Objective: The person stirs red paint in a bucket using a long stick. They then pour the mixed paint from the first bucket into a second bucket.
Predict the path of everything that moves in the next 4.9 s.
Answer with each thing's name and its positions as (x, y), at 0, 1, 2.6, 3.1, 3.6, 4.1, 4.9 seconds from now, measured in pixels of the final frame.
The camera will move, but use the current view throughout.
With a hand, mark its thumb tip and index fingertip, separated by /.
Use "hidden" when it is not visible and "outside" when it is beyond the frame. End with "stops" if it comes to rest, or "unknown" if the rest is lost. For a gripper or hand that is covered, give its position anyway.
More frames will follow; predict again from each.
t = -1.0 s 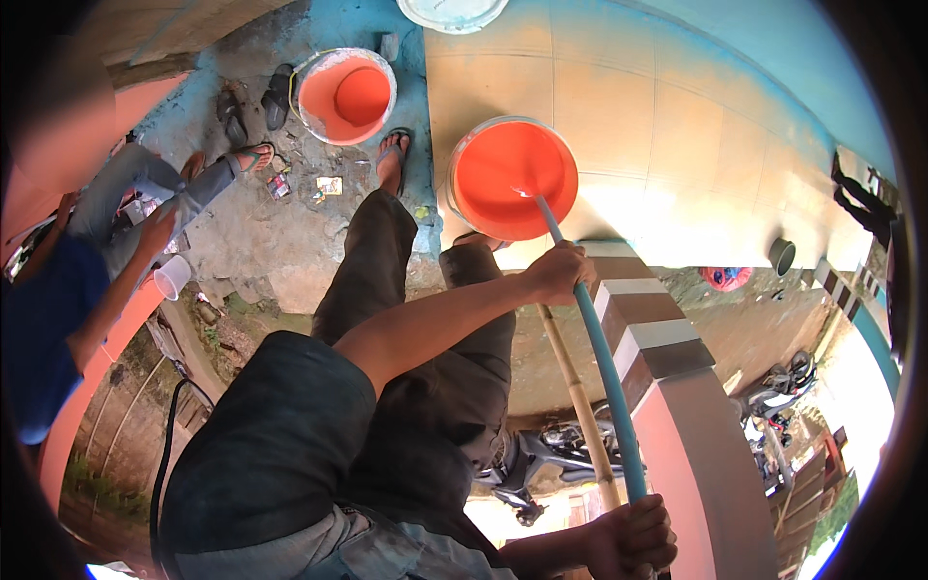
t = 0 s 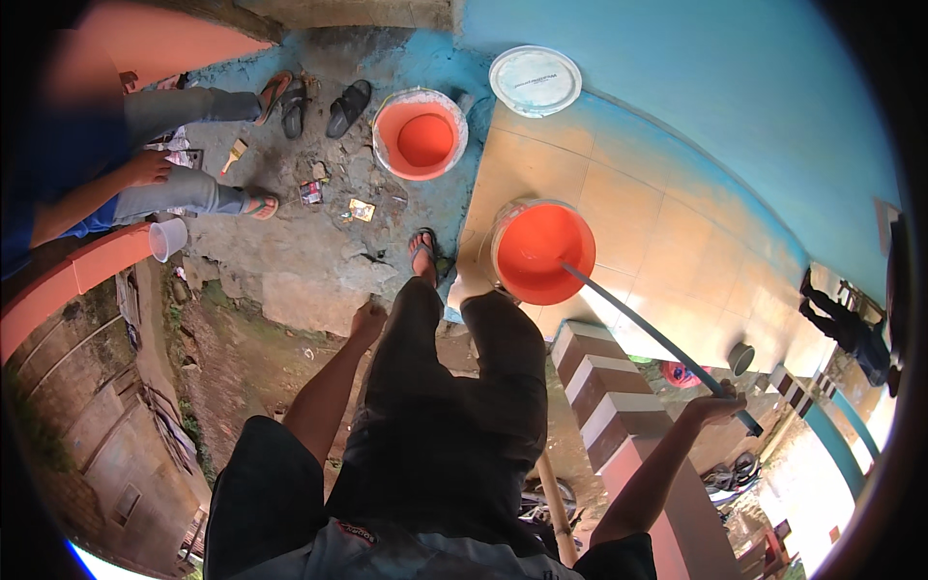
large bucket full of red paint: (544, 251) (538, 252) (531, 245) (528, 245) (523, 240) (513, 232) (508, 226)
long blue-gray stirring stick: (660, 339) (665, 313) (656, 288) (662, 279) (664, 265) (666, 190) (568, 92)
left hand: (385, 311)/(380, 313) (481, 249)/(487, 256) (476, 255)/(483, 266) (478, 257)/(484, 266) (469, 249)/(476, 261) (456, 240)/(467, 247) (447, 235)/(462, 243)
right hand: (744, 394)/(732, 388) (615, 272)/(603, 267) (604, 246)/(591, 246) (596, 238)/(577, 236) (593, 227)/(569, 226) (582, 216)/(574, 220) (571, 204)/(571, 224)

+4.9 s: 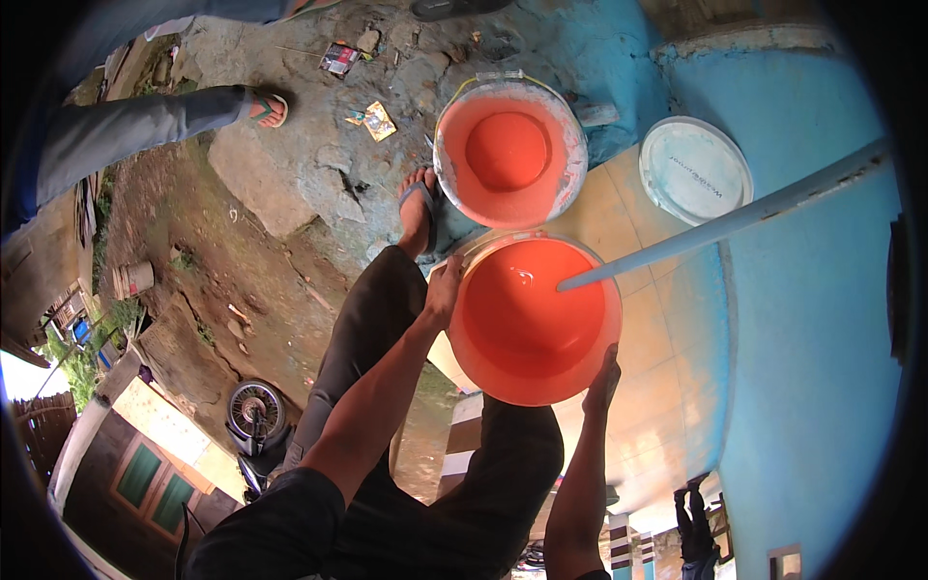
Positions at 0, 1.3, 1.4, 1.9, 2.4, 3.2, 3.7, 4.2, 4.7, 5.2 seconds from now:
large bucket full of red paint: (535, 319) (529, 306) (530, 306) (528, 300) (530, 295) (535, 289) stops
long blue-gray stirring stick: (713, 229) (660, 432) (654, 433) (635, 443) (633, 449) (652, 447) (662, 442) (667, 440) stops
left hand: (458, 256)/(466, 275) (449, 256)/(465, 259) (451, 253)/(467, 259) (454, 237)/(469, 247) (461, 226)/(472, 245) (467, 220)/(473, 244) stops
right hand: (614, 347)/(590, 351) (615, 329)/(603, 331) (618, 329)/(600, 336) (626, 318)/(592, 330) (631, 312)/(597, 326) (630, 306)/(602, 322) (630, 306)/(610, 320) (638, 313)/(618, 322) (642, 312)/(619, 319) (638, 303)/(612, 314)

